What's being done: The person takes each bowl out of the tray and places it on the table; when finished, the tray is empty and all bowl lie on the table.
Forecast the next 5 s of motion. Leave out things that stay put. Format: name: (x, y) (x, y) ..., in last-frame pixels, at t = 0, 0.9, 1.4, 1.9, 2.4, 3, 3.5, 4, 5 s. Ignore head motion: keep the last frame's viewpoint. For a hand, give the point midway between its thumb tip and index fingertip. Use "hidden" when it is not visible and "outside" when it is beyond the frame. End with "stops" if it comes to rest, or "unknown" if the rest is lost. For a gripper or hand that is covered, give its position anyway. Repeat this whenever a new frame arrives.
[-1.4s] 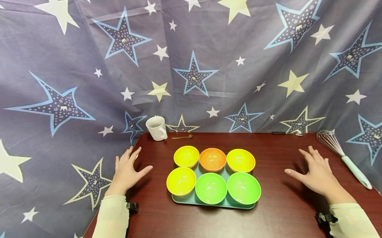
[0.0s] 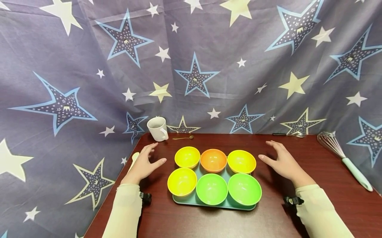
yellow plastic bowl: (242, 163) (242, 163) (242, 163) (242, 163) (242, 163) (242, 162) (242, 162) (242, 162) (249, 158)
left hand: (158, 151) (164, 150) (169, 153) (172, 157) stops
right hand: (259, 148) (251, 148) (247, 152) (245, 154) (246, 156) (246, 156) (246, 156) (246, 156) (254, 152)

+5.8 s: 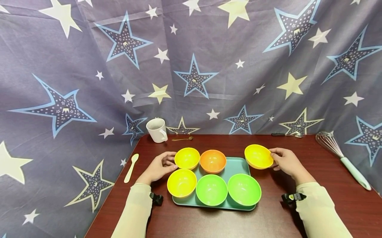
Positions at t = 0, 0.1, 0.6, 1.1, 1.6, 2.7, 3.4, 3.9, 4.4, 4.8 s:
yellow plastic bowl: (259, 157) (260, 157) (262, 159) (262, 160) (262, 159) (262, 161) (250, 163) stops
right hand: (264, 152) (265, 152) (268, 154) (268, 155) (268, 155) (269, 156) (269, 148) (253, 144) (238, 147) (232, 148)

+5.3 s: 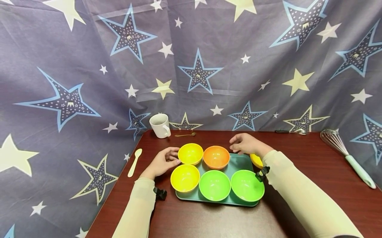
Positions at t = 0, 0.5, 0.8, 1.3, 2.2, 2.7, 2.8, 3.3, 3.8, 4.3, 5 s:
orange plastic bowl: (216, 157) (216, 157) (216, 157) (217, 157) (220, 154) (225, 151) (226, 151) (232, 150) (248, 148) (262, 148) (273, 147)
right hand: (226, 145) (222, 148) (221, 150) (219, 152) (223, 148) (228, 146) (230, 146) (237, 145) (252, 144) (267, 145) (277, 145)

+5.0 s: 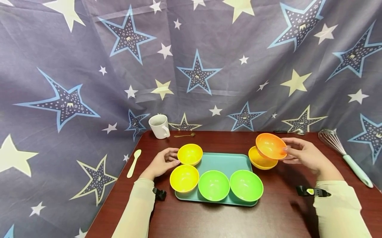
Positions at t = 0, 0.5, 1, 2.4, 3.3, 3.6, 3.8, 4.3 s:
orange plastic bowl: (271, 147) (284, 146) (294, 148) (294, 159) stops
right hand: (276, 144) (290, 145) (300, 148) (298, 158) (300, 158) (299, 158) (300, 158) (300, 153)

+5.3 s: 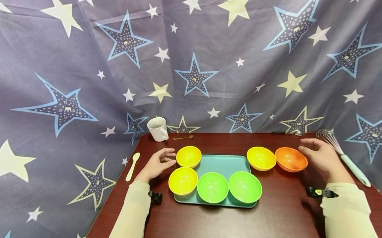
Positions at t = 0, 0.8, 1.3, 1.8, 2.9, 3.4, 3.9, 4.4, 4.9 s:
left hand: (171, 155) (168, 164) (170, 170) (171, 177) (172, 180) stops
right hand: (295, 144) (281, 139) (271, 138) (257, 135) (230, 134) (218, 138) (208, 142) (201, 145) (196, 149)

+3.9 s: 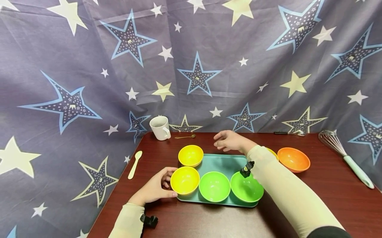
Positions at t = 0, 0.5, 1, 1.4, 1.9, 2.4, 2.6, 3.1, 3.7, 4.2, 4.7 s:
yellow plastic bowl: (191, 156) (191, 156) (191, 156) (191, 156) (191, 156) (191, 156) (191, 156) (194, 154) (202, 148) (218, 147) (234, 143)
right hand: (210, 142) (203, 145) (198, 148) (197, 150) (195, 150) (196, 151) (196, 151) (199, 149) (206, 144) (223, 143) (240, 141)

